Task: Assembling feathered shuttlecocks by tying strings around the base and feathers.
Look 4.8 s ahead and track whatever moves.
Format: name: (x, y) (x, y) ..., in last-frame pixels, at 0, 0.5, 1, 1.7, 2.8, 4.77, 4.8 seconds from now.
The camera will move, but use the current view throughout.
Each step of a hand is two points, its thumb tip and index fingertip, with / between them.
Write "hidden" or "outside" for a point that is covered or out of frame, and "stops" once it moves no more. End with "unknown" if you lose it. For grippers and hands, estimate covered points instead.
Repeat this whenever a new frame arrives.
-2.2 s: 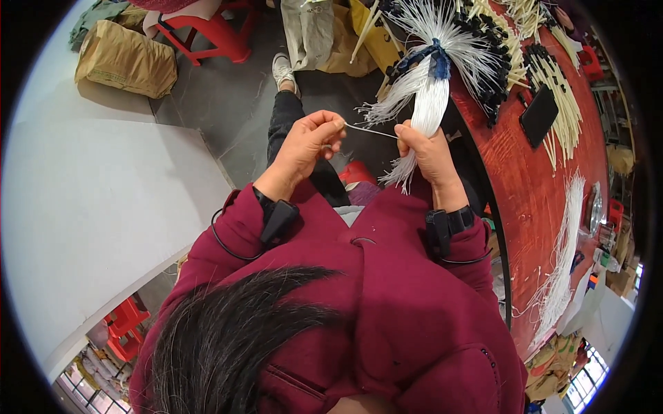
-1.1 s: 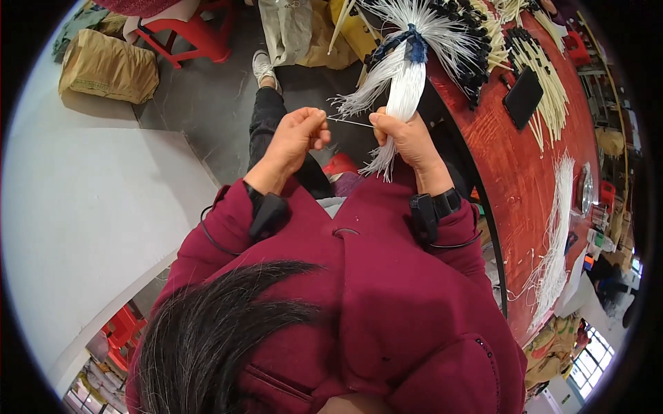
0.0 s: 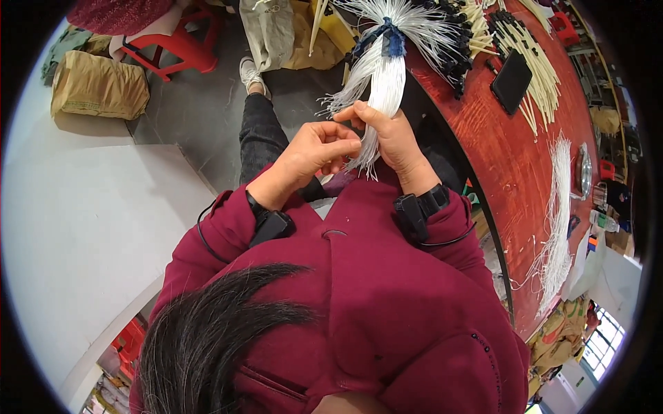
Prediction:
left hand: (355, 140)/(356, 145) (354, 129)/(356, 134) (337, 111)/(338, 109) (345, 120)/(341, 122) (328, 108)/(332, 115) (335, 125)/(337, 138) (335, 126)/(336, 139)
right hand: (361, 105)/(345, 113) (364, 100)/(357, 111) (352, 103)/(350, 120) (353, 104)/(353, 120) (360, 105)/(365, 120) (361, 108)/(371, 126) (361, 108)/(371, 126)

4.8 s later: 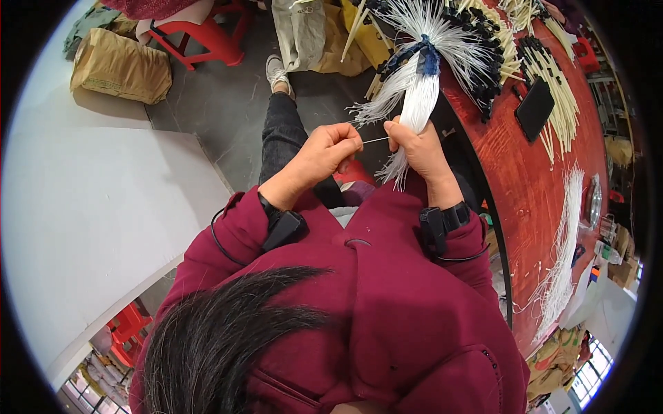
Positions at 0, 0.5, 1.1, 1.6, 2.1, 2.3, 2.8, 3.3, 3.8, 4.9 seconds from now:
left hand: (362, 139)/(361, 151) (364, 134)/(375, 133) (366, 115)/(382, 113) (315, 88)/(331, 91) (358, 156)/(359, 159) (349, 153)/(350, 156) (379, 108)/(381, 109) (365, 136)/(364, 131) (369, 136)/(364, 140) (360, 123)/(359, 133)
right hand: (389, 124)/(397, 142) (392, 118)/(393, 134) (390, 123)/(390, 134) (391, 116)/(383, 127) (393, 114)/(382, 125) (390, 115)/(384, 128) (389, 118)/(388, 132) (386, 120)/(388, 135) (386, 118)/(389, 138) (387, 120)/(393, 138)

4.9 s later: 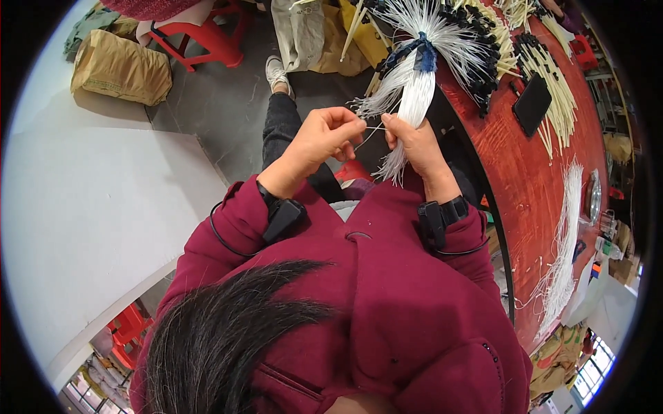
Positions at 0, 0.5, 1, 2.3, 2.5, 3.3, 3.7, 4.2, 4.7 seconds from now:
left hand: (359, 120)/(359, 129) (348, 119)/(352, 127) (349, 132)/(345, 141) (382, 144)/(382, 146) (382, 143)/(383, 146) (326, 162)/(323, 168) (343, 100)/(352, 104) (337, 129)/(335, 124) (345, 126)/(342, 129)
right hand: (386, 116)/(392, 135) (386, 119)/(394, 136) (386, 121)/(393, 135) (394, 109)/(374, 118) (394, 110)/(373, 117) (387, 111)/(381, 123) (385, 112)/(382, 125) (382, 114)/(382, 130) (383, 117)/(385, 132)

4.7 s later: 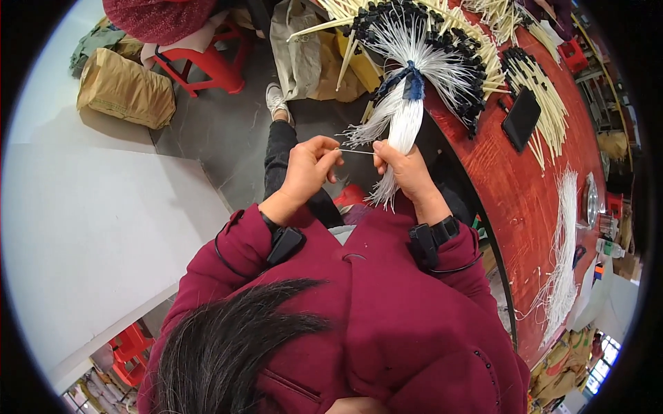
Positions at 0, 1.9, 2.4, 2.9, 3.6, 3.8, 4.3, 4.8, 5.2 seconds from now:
left hand: (342, 153)/(338, 156) (320, 143)/(326, 141) (318, 144)/(321, 141) (327, 158)/(330, 149) (319, 165)/(320, 161) (316, 159)/(317, 160) (347, 123)/(349, 124) (346, 171)/(343, 168) (346, 155)/(346, 157)

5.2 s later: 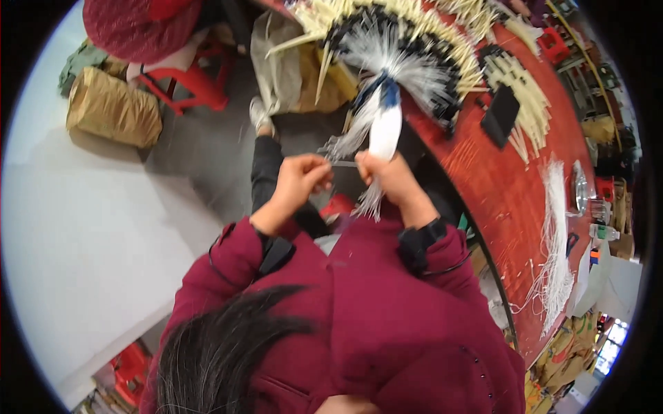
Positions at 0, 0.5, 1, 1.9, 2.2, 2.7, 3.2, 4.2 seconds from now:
left hand: (328, 169)/(327, 171) (313, 165)/(314, 167) (302, 152)/(306, 155) (301, 156)/(306, 168) (291, 151)/(302, 161) (306, 173)/(305, 179) (293, 159)/(304, 168) (303, 163)/(314, 162)

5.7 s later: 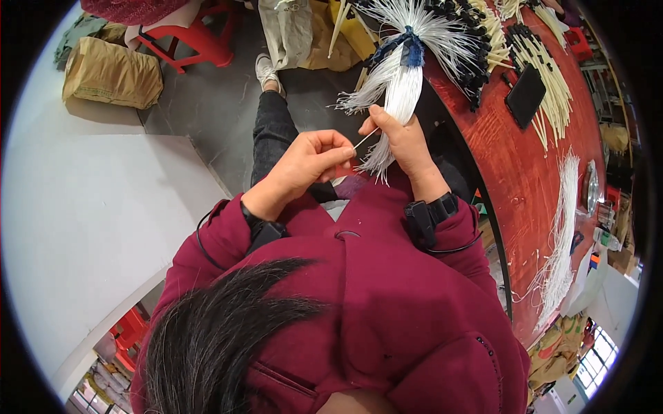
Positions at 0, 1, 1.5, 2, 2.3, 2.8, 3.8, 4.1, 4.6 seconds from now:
left hand: (353, 148)/(352, 153) (356, 130)/(356, 126) (358, 125)/(356, 127) (346, 113)/(344, 117) (347, 109)/(346, 119) (337, 110)/(341, 120) (334, 114)/(339, 121) (341, 130)/(341, 141) (324, 127)/(329, 139)
right hand: (375, 109)/(367, 119) (370, 113)/(373, 130) (372, 112)/(376, 131) (372, 112)/(379, 132) (373, 111)/(380, 132) (374, 114)/(384, 132) stops

